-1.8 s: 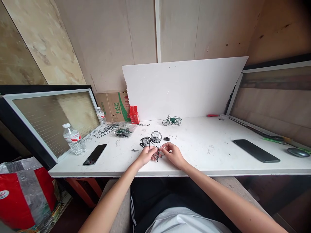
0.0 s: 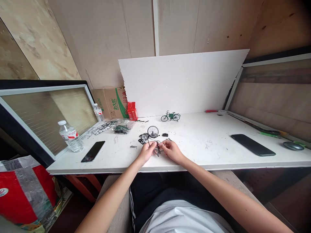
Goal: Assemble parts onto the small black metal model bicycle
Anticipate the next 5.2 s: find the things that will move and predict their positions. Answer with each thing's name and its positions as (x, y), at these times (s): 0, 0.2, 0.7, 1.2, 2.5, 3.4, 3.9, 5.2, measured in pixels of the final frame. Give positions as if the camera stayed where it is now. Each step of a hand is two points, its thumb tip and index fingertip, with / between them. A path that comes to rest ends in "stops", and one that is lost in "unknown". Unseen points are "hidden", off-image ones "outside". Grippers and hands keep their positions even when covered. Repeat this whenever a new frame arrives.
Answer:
right hand: (159, 143)/(161, 147) (159, 142)/(162, 148) (160, 143)/(162, 149) (160, 142)/(162, 148) (155, 152)/(160, 158) (158, 147)/(160, 152) (158, 146)/(160, 151) (159, 146)/(161, 144)

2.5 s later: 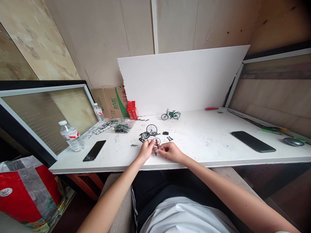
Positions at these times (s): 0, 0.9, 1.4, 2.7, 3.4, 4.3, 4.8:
small black screwdriver: hidden hidden hidden hidden (167, 147) (164, 140) (163, 142)
right hand: (156, 151)/(161, 156) (158, 145)/(161, 150) (159, 145)/(161, 149) (159, 144)/(162, 142) (167, 142)/(166, 142) (167, 142)/(164, 140) (166, 144)/(163, 143)

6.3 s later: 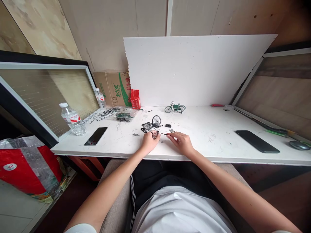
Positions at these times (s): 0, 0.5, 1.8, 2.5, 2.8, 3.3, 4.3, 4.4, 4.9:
right hand: (169, 136)/(167, 135) (169, 135)/(171, 141) (170, 138)/(164, 136) (168, 137)/(166, 137) stops

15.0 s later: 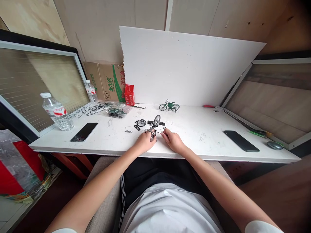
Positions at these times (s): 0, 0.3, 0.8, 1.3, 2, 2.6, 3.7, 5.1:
small black model bicycle: (154, 129) (154, 129) (154, 129) (155, 129) (150, 126) (144, 123) (140, 122) (143, 124)
left hand: (155, 137)/(154, 136) (155, 138)/(155, 136) (156, 138)/(155, 136) (155, 137)/(156, 137) (155, 131)/(154, 135) (150, 125)/(150, 129) (144, 124)/(144, 129) (145, 126)/(145, 130)
right hand: (162, 134)/(164, 137) (163, 133)/(165, 138) (162, 135)/(164, 137) (162, 134)/(164, 137) (161, 135)/(164, 139) (163, 133)/(164, 135) (154, 124)/(149, 123) (149, 126)/(146, 126)

